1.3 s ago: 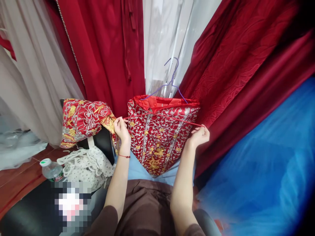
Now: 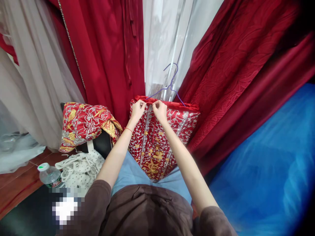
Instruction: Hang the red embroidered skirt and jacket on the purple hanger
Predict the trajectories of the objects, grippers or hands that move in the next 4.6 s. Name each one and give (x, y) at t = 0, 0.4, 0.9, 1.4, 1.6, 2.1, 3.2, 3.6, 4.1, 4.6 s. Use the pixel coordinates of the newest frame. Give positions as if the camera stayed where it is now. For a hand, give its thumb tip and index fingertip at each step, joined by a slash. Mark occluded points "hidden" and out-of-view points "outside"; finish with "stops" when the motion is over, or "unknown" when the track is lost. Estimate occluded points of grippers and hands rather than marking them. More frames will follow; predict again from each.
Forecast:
left hand: (146, 103)/(146, 105) (140, 107)/(141, 110) (155, 114)/(154, 114) (147, 103)/(146, 108) (145, 101)/(143, 105) (134, 99)/(134, 103) (140, 107)/(140, 107) (137, 117)/(134, 111) (145, 106)/(144, 109) (139, 100)/(139, 104)
right hand: (153, 103)/(152, 105) (152, 111)/(152, 112) (151, 111)/(148, 110) (152, 105)/(151, 106) (157, 104)/(155, 105) (162, 104)/(160, 104) (147, 104)/(146, 103) (148, 108)/(146, 102) (147, 109)/(147, 108) (149, 108)/(153, 111)

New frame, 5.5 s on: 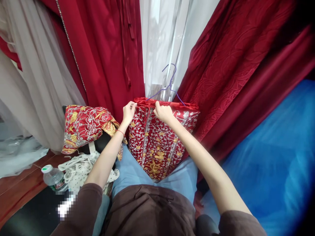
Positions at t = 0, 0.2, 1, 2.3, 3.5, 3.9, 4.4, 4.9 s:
red embroidered skirt: (160, 138) (161, 138) (158, 137) (187, 135) (187, 135) (187, 135) (187, 135) (173, 142)
red and gold embroidered jacket: (89, 125) (89, 125) (89, 125) (81, 127) (145, 130) (142, 131) (120, 112) (122, 128)
left hand: (136, 103)/(136, 107) (137, 104)/(137, 108) (141, 105)/(142, 101) (112, 106)/(110, 113) (120, 112)/(112, 97) (113, 97)/(116, 94) (94, 60)/(95, 59) (126, 88)/(125, 85)
right hand: (155, 108)/(156, 105) (155, 109)/(156, 106) (189, 111)/(191, 106) (100, 130)/(105, 113) (162, 83)/(160, 88) (153, 98)/(157, 104) (135, 103)/(139, 97) (141, 101)/(142, 106)

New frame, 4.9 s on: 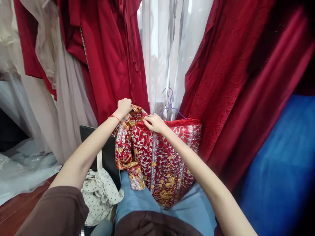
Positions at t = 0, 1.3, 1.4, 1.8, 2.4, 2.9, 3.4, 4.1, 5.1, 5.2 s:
red and gold embroidered jacket: (127, 144) (130, 166) (130, 163) (128, 162) (128, 161) (165, 118) (167, 118) (160, 116) (147, 114) (145, 116)
left hand: (131, 109)/(131, 107) (156, 107)/(156, 108) unknown
right hand: (144, 120)/(145, 124) (171, 116)/(174, 117) (171, 115)/(174, 115) (170, 115)/(173, 116) (168, 113)/(172, 116) (164, 113)/(170, 119) (179, 118)/(180, 118) (179, 111)/(177, 111) (180, 113)/(179, 115) (179, 113)/(179, 115)

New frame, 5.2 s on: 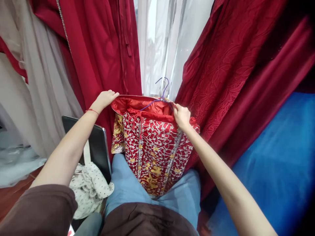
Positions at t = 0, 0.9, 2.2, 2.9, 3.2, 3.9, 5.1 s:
red embroidered skirt: (157, 154) (157, 154) (160, 156) (159, 157) (161, 156) (149, 173) (149, 173)
red and gold embroidered jacket: (138, 107) (131, 113) (171, 121) (146, 128) (145, 126) (152, 123) (153, 136)
left hand: (117, 96)/(118, 96) (116, 102)/(116, 101) (172, 123)/(168, 118) (176, 121)/(176, 113) (175, 118)/(172, 106) (172, 108)/(167, 105) (154, 119)/(149, 109)
right hand: (175, 105)/(174, 108) (175, 105)/(176, 109) (203, 119)/(200, 118) (190, 140)/(190, 136) (193, 149)/(191, 149) (198, 143)/(197, 149) (161, 128)/(166, 127)

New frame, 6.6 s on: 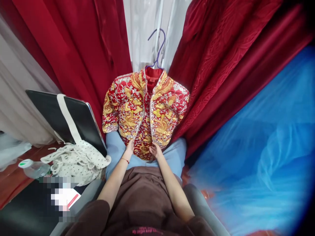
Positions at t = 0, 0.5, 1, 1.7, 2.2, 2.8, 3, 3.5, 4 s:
left hand: (134, 140)/(136, 142) (136, 138)/(135, 138) (144, 147)/(144, 145) (142, 145)/(142, 145) (143, 145)/(143, 144) (142, 145)/(143, 145) (142, 145)/(142, 145) (140, 143)/(139, 143) (141, 143)/(141, 142)
right hand: (153, 142)/(153, 145) (150, 142)/(152, 145) (147, 146)/(148, 147) stops

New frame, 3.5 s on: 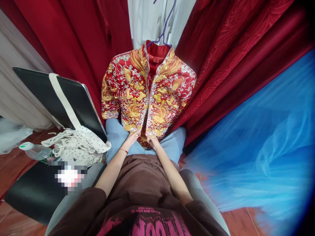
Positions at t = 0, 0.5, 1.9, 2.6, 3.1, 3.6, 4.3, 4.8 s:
left hand: (140, 131)/(139, 130) (141, 131)/(140, 130) (144, 131)/(144, 134) (147, 135)/(146, 133) (144, 132)/(142, 129) (143, 132)/(140, 131) (144, 134)/(143, 132) (144, 132)/(142, 128)
right hand: (145, 134)/(147, 136) (145, 134)/(147, 136) (145, 133)/(145, 135) (148, 130)/(150, 138) (146, 130)/(147, 135) (144, 132)/(141, 138) (144, 133)/(145, 137) (147, 120)/(145, 123)

